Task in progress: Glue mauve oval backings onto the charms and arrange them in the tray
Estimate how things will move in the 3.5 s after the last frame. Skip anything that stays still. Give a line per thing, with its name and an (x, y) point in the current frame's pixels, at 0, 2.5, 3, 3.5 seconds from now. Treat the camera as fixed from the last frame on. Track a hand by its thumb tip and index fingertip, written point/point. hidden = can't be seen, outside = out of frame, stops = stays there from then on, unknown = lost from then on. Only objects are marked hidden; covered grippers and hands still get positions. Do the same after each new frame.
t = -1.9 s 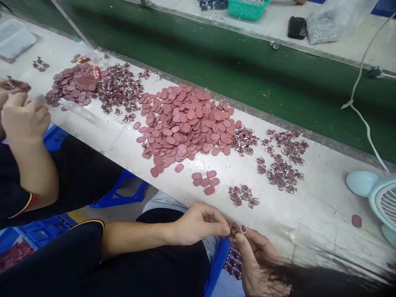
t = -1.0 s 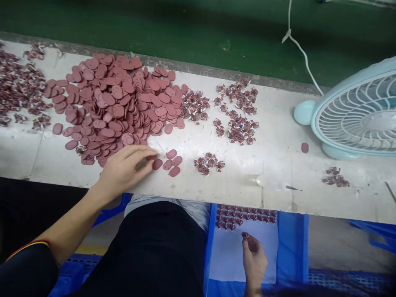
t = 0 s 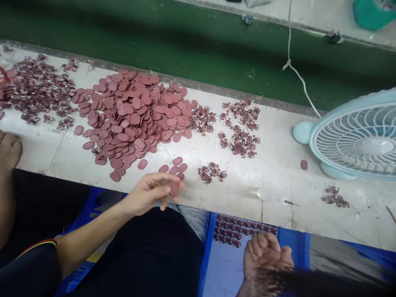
mauve oval backing: (173, 189) (192, 210) (188, 204) (176, 193)
left hand: (172, 187)/(180, 184) (192, 208)/(211, 203) (188, 202)/(203, 198) (179, 195)/(193, 187)

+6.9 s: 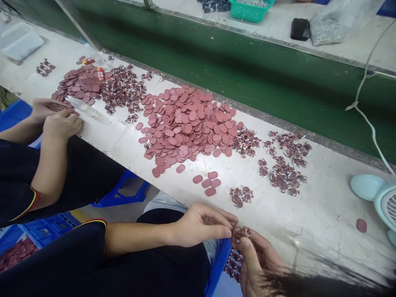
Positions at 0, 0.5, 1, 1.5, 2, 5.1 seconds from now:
mauve oval backing: (237, 234) (250, 267) (258, 290) (260, 291) hidden hidden
mauve oval backing: (197, 179) (199, 178) (195, 176) (191, 173) (226, 231) (225, 218)
metal and maroon charm: (245, 233) (253, 264) (259, 288) (260, 289) hidden hidden
left hand: (233, 239)/(232, 231) (193, 183)/(198, 183) (191, 178)/(198, 176) (187, 172)/(196, 165) (217, 228)/(226, 221) (225, 219)/(225, 213)

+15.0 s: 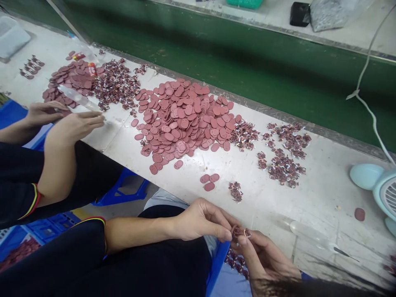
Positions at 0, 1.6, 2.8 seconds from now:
mauve oval backing: (236, 233) (263, 295) hidden
mauve oval backing: (205, 178) (198, 175) (214, 202)
metal and maroon charm: (244, 233) (262, 291) hidden
left hand: (237, 244)/(228, 236) (200, 175)/(194, 173) (209, 207)/(216, 196)
right hand: (235, 229)/(240, 232) (263, 284)/(261, 292) (295, 283)/(288, 283)

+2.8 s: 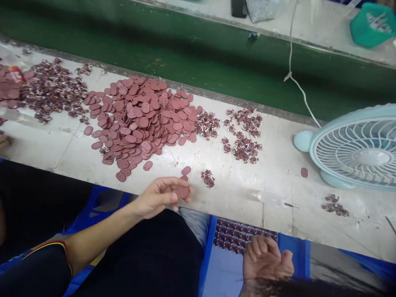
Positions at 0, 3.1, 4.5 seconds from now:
mauve oval backing: (183, 192) (186, 195) (201, 211)
metal and maroon charm: hidden (213, 181) (207, 209)
left hand: (178, 198)/(186, 186) (181, 198)/(189, 191) (196, 215)/(197, 216)
right hand: (267, 241)/(264, 243) (207, 183)/(214, 183) (199, 211)/(203, 210)

